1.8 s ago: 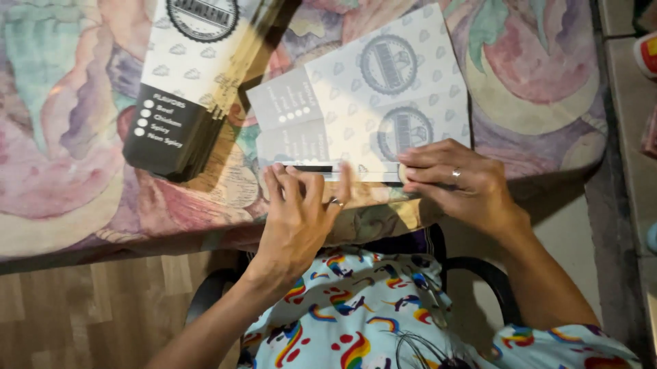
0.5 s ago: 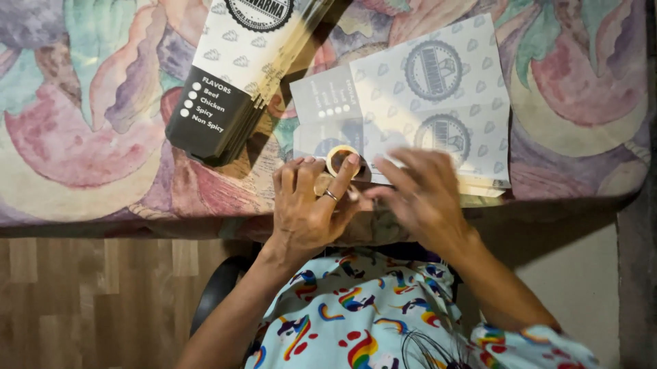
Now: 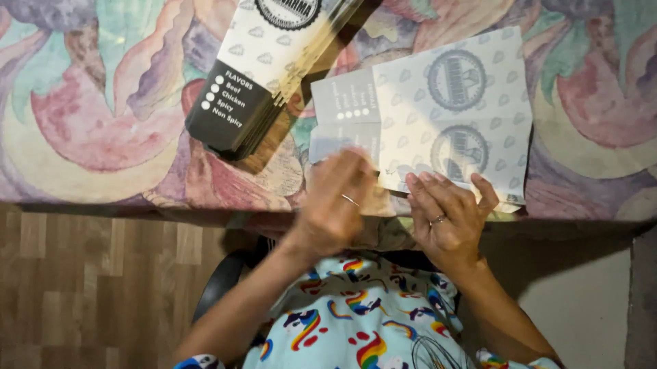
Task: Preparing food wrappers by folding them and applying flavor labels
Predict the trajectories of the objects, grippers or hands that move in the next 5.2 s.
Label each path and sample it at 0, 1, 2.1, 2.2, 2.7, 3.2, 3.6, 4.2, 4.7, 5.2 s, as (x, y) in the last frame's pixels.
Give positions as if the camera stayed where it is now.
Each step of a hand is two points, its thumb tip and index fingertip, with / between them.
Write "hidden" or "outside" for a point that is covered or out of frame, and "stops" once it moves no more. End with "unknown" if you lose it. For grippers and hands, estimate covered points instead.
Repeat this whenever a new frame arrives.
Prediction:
printed shawarma paper wrapper: (423, 125) (422, 126) (424, 130) (425, 131) (422, 127) (425, 115) (426, 115) (422, 125) (425, 138) (424, 142)
left hand: (369, 185)/(374, 176) (344, 176)/(351, 162) (335, 166)/(331, 176) (338, 160)/(335, 169) (387, 203)/(379, 187) (385, 200)/(380, 184) (394, 184)/(388, 156) (401, 189)/(386, 151) (400, 191)/(385, 159) (364, 152)/(367, 150)
right hand: (410, 191)/(409, 179) (411, 189)/(407, 178) (413, 183)/(403, 178) (416, 184)/(405, 179) (421, 169)/(425, 170) (409, 158)/(407, 158) (419, 161)/(414, 157) (439, 38)/(442, 42) (420, 158)/(423, 156) (421, 164)/(419, 163)

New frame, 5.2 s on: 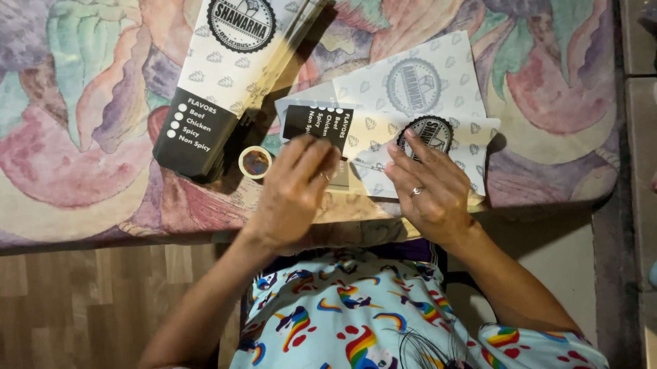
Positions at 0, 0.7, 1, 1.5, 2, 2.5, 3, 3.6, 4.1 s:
left hand: (333, 161)/(336, 159) (330, 155)/(331, 158) (327, 153)/(327, 158) (319, 156)/(320, 159) (321, 153)/(319, 161) (335, 165)/(326, 167) (340, 156)/(338, 158) (346, 156)/(345, 157) (356, 169)/(361, 153)
right hand: (387, 168)/(385, 167) (431, 180)/(429, 183) (446, 184)/(444, 188) (449, 171)/(452, 163) (455, 167)/(452, 171) (455, 169)/(456, 173) (466, 169)/(449, 169) (458, 160)/(458, 170) (457, 177)/(446, 172)

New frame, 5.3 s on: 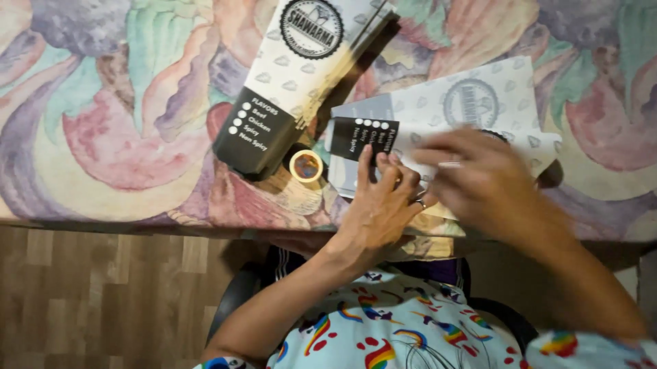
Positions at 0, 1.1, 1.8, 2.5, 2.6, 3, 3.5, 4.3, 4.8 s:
printed shawarma paper wrapper: (421, 159) (455, 176) (430, 167) (432, 166) (431, 166) (425, 166) (429, 162) stops
small round cream-colored jar: (306, 166) (327, 123) hidden hidden hidden hidden (450, 119) hidden hidden
left hand: (404, 205)/(437, 176) (412, 230)/(443, 185) (416, 214)/(444, 177) (410, 207)/(446, 174) (415, 214)/(446, 175) (406, 224)/(444, 178) (412, 203)/(449, 173) (405, 206)/(448, 176) (410, 212)/(445, 175)
right hand: (427, 183)/(411, 160) (344, 138)/(325, 126) (419, 139)/(409, 133) (496, 148)/(493, 132) (432, 134)/(422, 131) (464, 142)/(452, 130) (459, 141)/(454, 128) (435, 158)/(436, 144) (485, 138)/(483, 130)

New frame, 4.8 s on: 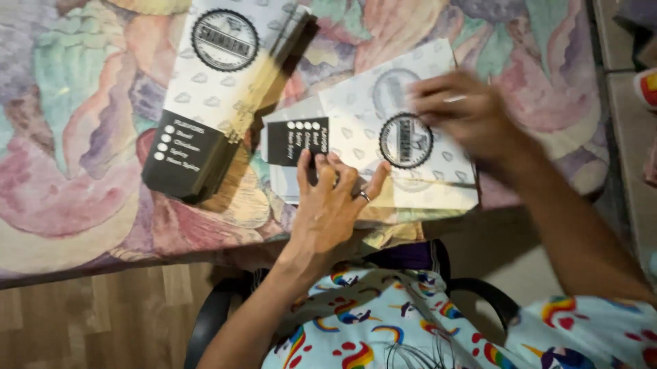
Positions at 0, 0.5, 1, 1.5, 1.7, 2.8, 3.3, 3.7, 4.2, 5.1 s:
printed shawarma paper wrapper: (370, 154) (378, 153) (305, 60) (208, 84) (208, 88) (218, 87) (228, 79) (207, 102) stops
printed shawarma paper wrapper: (372, 94) (372, 94) (372, 94) (372, 94) (372, 94) (372, 94) (372, 94) (372, 94) (375, 131) (373, 133)
left hand: (363, 207)/(385, 166) (349, 176)/(390, 161) (237, 97)/(243, 52) (243, 139)/(188, 95) (237, 140)/(194, 94) (258, 117)/(200, 84) (260, 105)/(218, 69) (263, 105)/(207, 27) (346, 207)/(338, 189) (349, 194)/(342, 188)
right hand: (416, 123)/(412, 116) (504, 130)/(521, 102) (498, 168)/(501, 163) (443, 187)/(444, 180) (419, 207)/(424, 194) (413, 208)/(417, 196) (414, 209)/(417, 197) (415, 209)/(416, 199) (420, 201)/(415, 196) (384, 205)/(389, 194)

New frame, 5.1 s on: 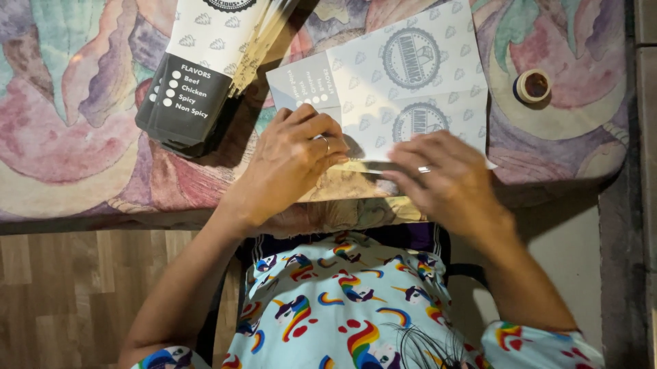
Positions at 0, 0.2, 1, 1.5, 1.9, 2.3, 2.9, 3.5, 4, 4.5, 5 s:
left hand: (349, 156)/(342, 149) (339, 163)/(332, 159) (300, 158)/(302, 150) (294, 149)/(293, 151) (295, 152)/(290, 152) (294, 141)/(286, 145) (294, 138)/(282, 148) (290, 140)/(286, 145) (306, 178)/(321, 152) (349, 196)/(359, 151) (312, 175)/(381, 153)
right hand: (385, 170)/(390, 157) (371, 157)/(373, 160) (358, 154)/(363, 160) (357, 154)/(364, 160) (360, 156)/(367, 162) (360, 149)/(368, 155) (362, 147)/(367, 151) (363, 149)/(364, 152) (384, 153)/(386, 158) (397, 155)/(401, 153) (417, 163)/(428, 162)

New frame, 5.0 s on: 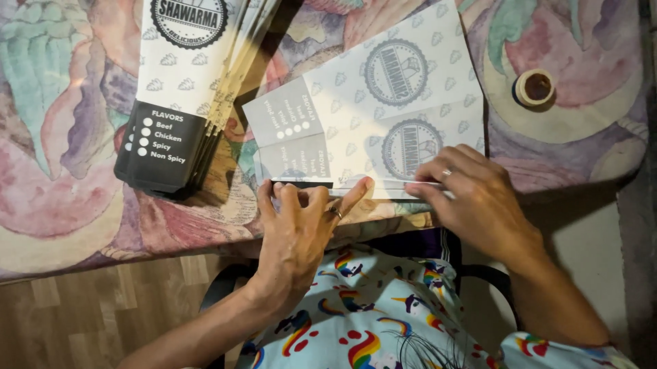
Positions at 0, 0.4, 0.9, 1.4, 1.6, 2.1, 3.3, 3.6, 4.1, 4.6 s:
small round cream-colored jar: (534, 88) (534, 88) (534, 88) (534, 88) (534, 88) (534, 88) (446, 193) (386, 191) (380, 195) (408, 191)
left hand: (300, 206)/(367, 181) (298, 198)/(379, 188) (302, 196)/(385, 186) (298, 200)/(384, 186) (296, 199)/(379, 183) (300, 205)/(371, 181) stops
right hand: (409, 185)/(421, 183) (420, 183)/(425, 180) (420, 181)/(432, 181) (441, 176)/(457, 177) (444, 175)/(469, 180) (518, 120)/(533, 116) (440, 209)/(446, 198) (394, 209)/(397, 196) (393, 217)/(394, 203) (409, 205)/(414, 195)

